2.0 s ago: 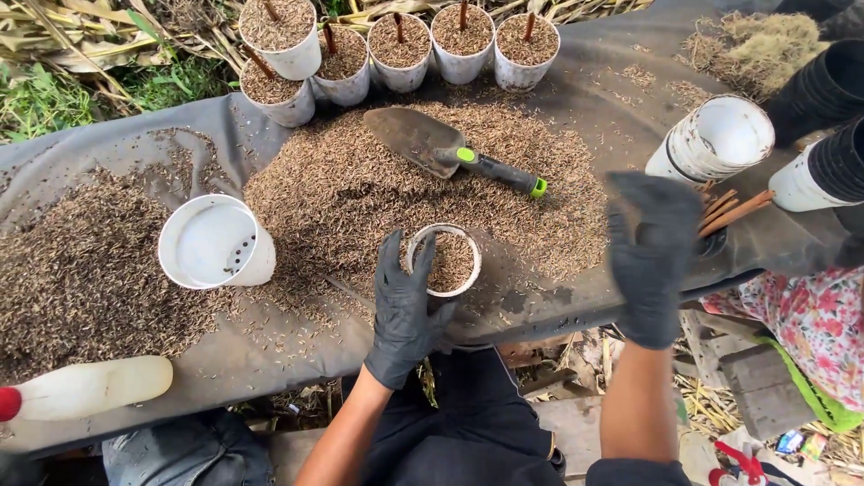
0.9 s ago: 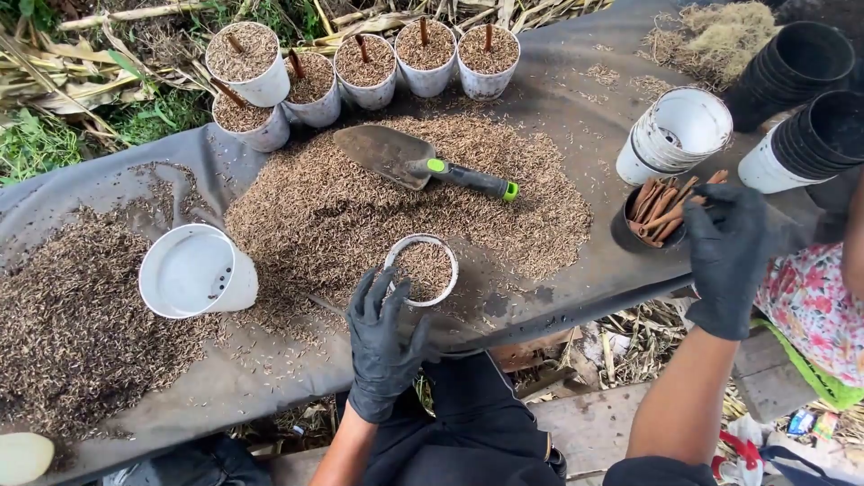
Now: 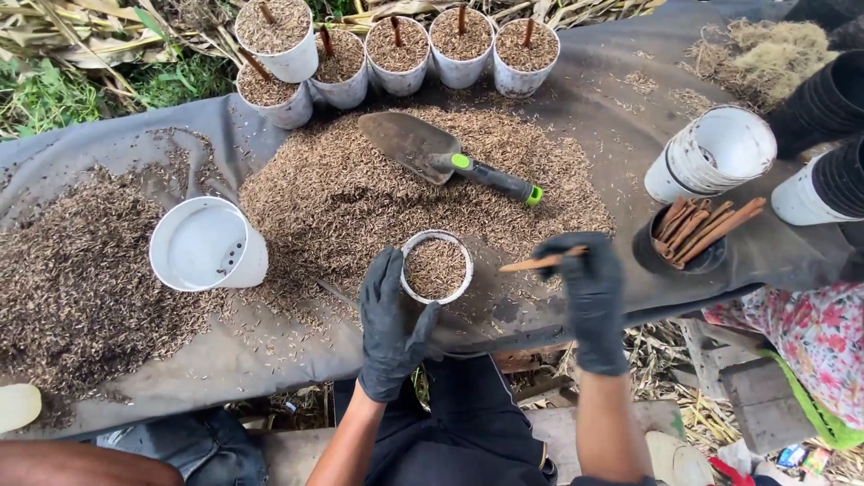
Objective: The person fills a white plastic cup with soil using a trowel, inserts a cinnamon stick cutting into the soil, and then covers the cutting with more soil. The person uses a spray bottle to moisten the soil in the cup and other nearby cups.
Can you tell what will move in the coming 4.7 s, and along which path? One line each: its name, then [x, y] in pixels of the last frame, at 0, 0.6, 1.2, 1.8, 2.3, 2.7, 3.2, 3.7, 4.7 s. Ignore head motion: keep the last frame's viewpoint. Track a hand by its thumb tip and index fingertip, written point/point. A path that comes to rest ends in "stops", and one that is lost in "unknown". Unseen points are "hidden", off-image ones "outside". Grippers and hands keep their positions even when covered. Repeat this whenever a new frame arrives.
cinnamon stick: [540, 261] [449, 263] hidden hidden hidden [434, 260] stops
left hand: [437, 305]/[402, 257] [452, 300]/[398, 246] [451, 301]/[402, 249] [450, 298]/[403, 247] [449, 298]/[402, 246] [449, 299]/[401, 248] [444, 304]/[431, 273] [446, 302]/[431, 252] [424, 302]/[430, 281]
right hand: [557, 249]/[558, 242] [447, 257]/[445, 248] [432, 274]/[426, 259] [433, 268]/[434, 258] [432, 267]/[426, 252] [447, 272]/[435, 236] [463, 300]/[463, 273] [457, 293]/[450, 258] [464, 260]/[464, 253]

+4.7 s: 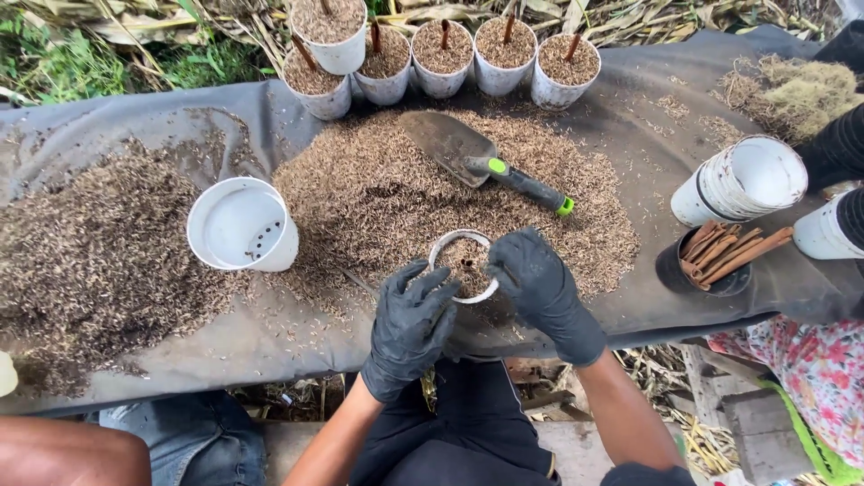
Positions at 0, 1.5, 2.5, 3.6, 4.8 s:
left hand: [453, 304]/[460, 284] [466, 307]/[469, 248] [462, 310]/[466, 281] [468, 306]/[476, 267] [469, 300]/[469, 259]
right hand: [490, 267]/[491, 260] [473, 302]/[491, 278] [461, 341]/[484, 309] [461, 316]/[483, 293] [456, 305]/[486, 283]

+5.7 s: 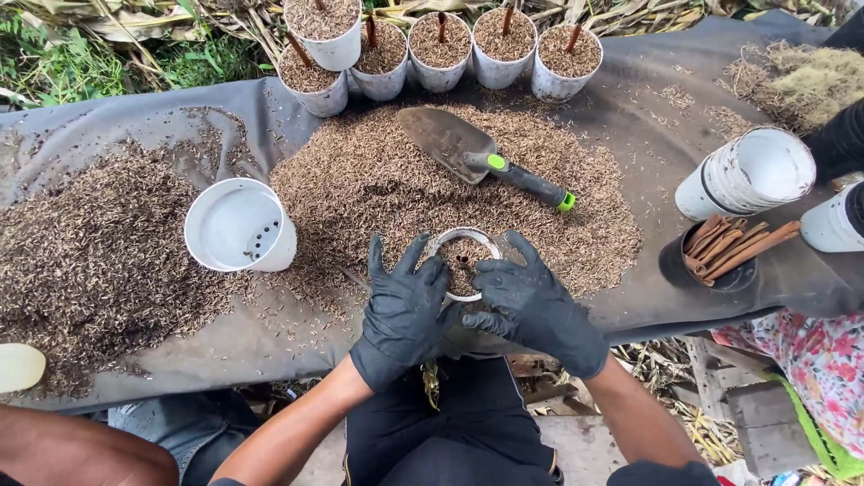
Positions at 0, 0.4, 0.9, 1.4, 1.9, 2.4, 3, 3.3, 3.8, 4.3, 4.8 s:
left hand: [455, 301]/[449, 271] [460, 295]/[458, 292] [473, 308]/[467, 287] [464, 307]/[461, 280] [474, 314]/[457, 258] [470, 306]/[458, 257] [467, 304]/[462, 259] [471, 305]/[468, 250] [465, 308]/[467, 256] [462, 310]/[455, 259] [461, 306]/[447, 258]
right hand: [465, 332]/[476, 306] [464, 340]/[475, 317] [464, 329]/[477, 309] [524, 303]/[496, 278] [470, 337]/[490, 304] [475, 323]/[497, 287] [463, 326]/[492, 294] [466, 314]/[493, 281] [469, 310]/[497, 280] [480, 310]/[484, 261] [515, 192]/[523, 165]

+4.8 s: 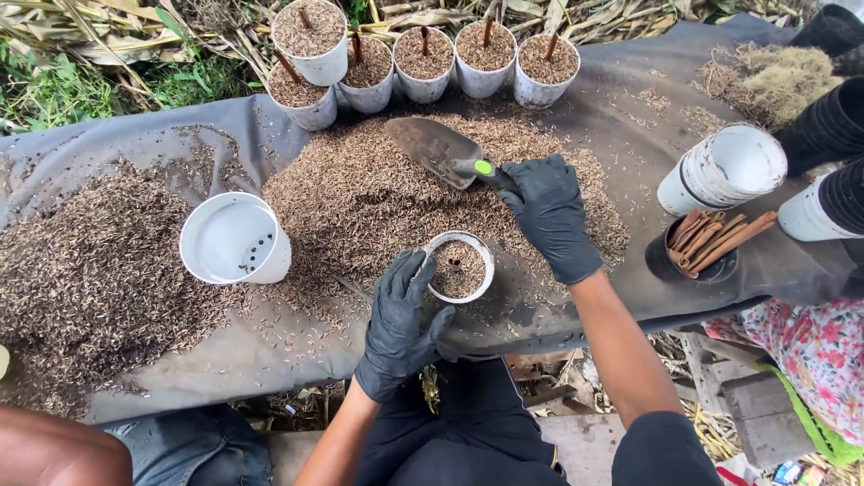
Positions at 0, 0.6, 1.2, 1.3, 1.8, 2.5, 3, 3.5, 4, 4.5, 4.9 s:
garden trowel with black and green handle: [470, 163] [581, 224] [531, 250] [518, 241] [571, 247] [558, 254] [569, 254] [569, 245] [555, 239] [621, 289] [537, 254]
left hand: [451, 307]/[436, 261] [460, 303]/[431, 262] [459, 300]/[433, 259] [459, 301]/[431, 258] [460, 301]/[431, 238] [476, 295]/[430, 241] [480, 293]/[428, 240] [480, 288]/[432, 234] [483, 281]/[431, 231] [488, 292]/[441, 219] [486, 289]/[449, 224]
right hand: [501, 195]/[507, 168] [631, 270]/[613, 243] [560, 275]/[563, 257] [547, 258]/[550, 242] [609, 271]/[612, 250] [615, 272]/[610, 243] [628, 273]/[618, 247] [653, 260]/[610, 243] [631, 242]/[591, 229] [664, 332]/[664, 294] [560, 283]/[566, 262]

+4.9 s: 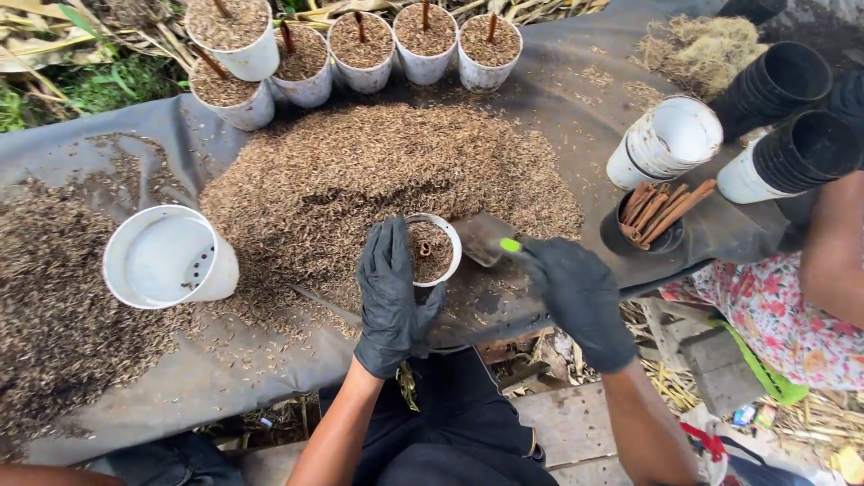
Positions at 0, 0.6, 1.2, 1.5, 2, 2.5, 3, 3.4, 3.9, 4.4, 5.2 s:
garden trowel with black and green handle: [494, 242] [543, 240] [516, 245] [519, 244] [518, 243] [515, 238] [512, 239] [507, 239] [507, 239] [571, 269] [537, 235]
right hand: [520, 268]/[524, 246] [575, 268]/[583, 246] [559, 268]/[559, 244] [563, 268]/[559, 241] [561, 258]/[559, 237] [563, 251]/[557, 235] [560, 254]/[552, 233] [559, 243]/[547, 233] [543, 274]/[535, 232] [609, 310]/[607, 281] [568, 268]/[571, 248]

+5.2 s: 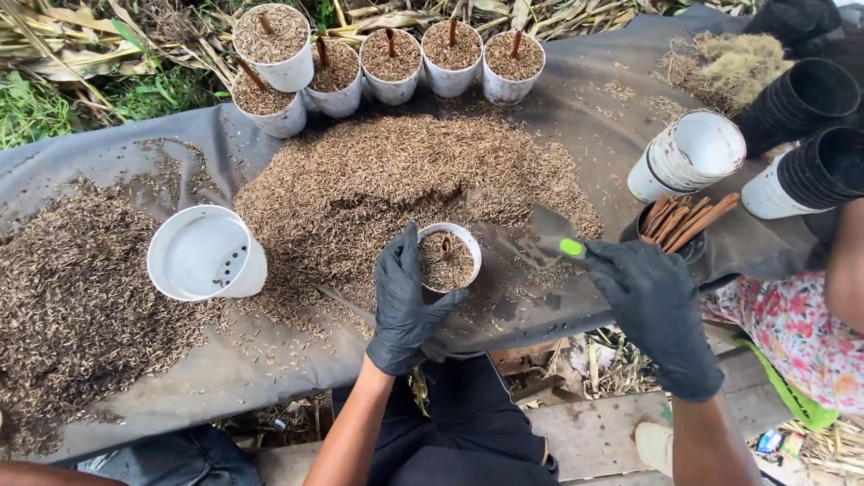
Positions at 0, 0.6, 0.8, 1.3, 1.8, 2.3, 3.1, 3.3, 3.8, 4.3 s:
garden trowel with black and green handle: [556, 242] [538, 256] [536, 256] [542, 256] [538, 253] [518, 244] [533, 255] [536, 260] [563, 267] [535, 238]
right hand: [587, 275]/[590, 255] [575, 286]/[581, 259] [575, 279]/[581, 257] [590, 279]/[588, 260] [586, 276]/[585, 257] [563, 264]/[558, 253] [573, 281]/[582, 269] [574, 280]/[586, 268] [590, 307]/[591, 280] [569, 266]/[569, 246]

